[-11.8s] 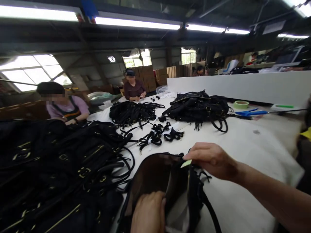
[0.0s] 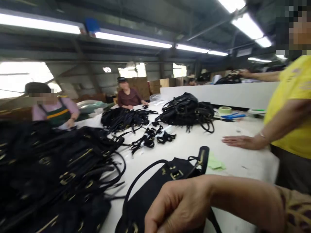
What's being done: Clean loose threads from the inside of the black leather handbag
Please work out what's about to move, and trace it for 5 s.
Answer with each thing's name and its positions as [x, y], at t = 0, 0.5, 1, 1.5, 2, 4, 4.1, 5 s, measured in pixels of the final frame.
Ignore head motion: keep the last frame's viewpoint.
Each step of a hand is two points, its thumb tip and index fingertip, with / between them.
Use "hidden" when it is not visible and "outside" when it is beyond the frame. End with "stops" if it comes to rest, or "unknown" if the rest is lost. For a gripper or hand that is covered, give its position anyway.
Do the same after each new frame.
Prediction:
black leather handbag: hidden hidden [169, 188] [178, 183] [177, 189] [168, 177] [167, 180] [164, 178]
small white tag: hidden hidden [148, 199] [149, 178] hidden [153, 192] [150, 193] hidden
black strap with gold clasp: hidden hidden hidden hidden hidden [170, 177] [168, 180] [160, 182]

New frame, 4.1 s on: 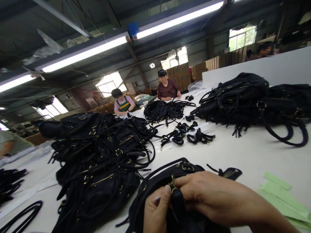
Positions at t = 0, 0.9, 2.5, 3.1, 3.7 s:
black leather handbag: [174, 197] [168, 195] [181, 196] [186, 212] [186, 212]
small white tag: [157, 199] hidden hidden [163, 214] [163, 214]
black strap with gold clasp: [177, 197] [163, 197] [175, 199] [171, 199] hidden
left hand: [169, 186]/[174, 203] [166, 198]/[162, 192] unknown

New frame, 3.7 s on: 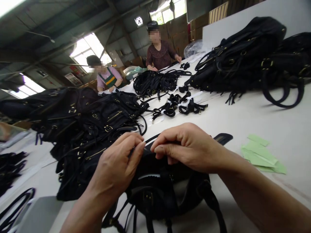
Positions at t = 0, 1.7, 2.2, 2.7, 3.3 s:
black leather handbag: [165, 184] [166, 147] [165, 145] [164, 168] [165, 174]
black strap with gold clasp: hidden [162, 159] [160, 158] [162, 171] [157, 173]
right hand: [157, 149]/[154, 157] [164, 156]/[165, 157] [164, 156]/[166, 157] [168, 162]/[164, 165] [179, 167]/[173, 166]

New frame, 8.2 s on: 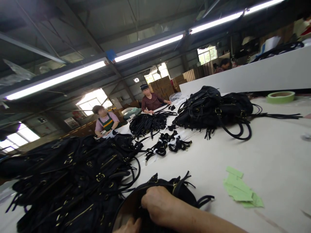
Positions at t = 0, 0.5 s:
black leather handbag: [155, 207] [152, 212]

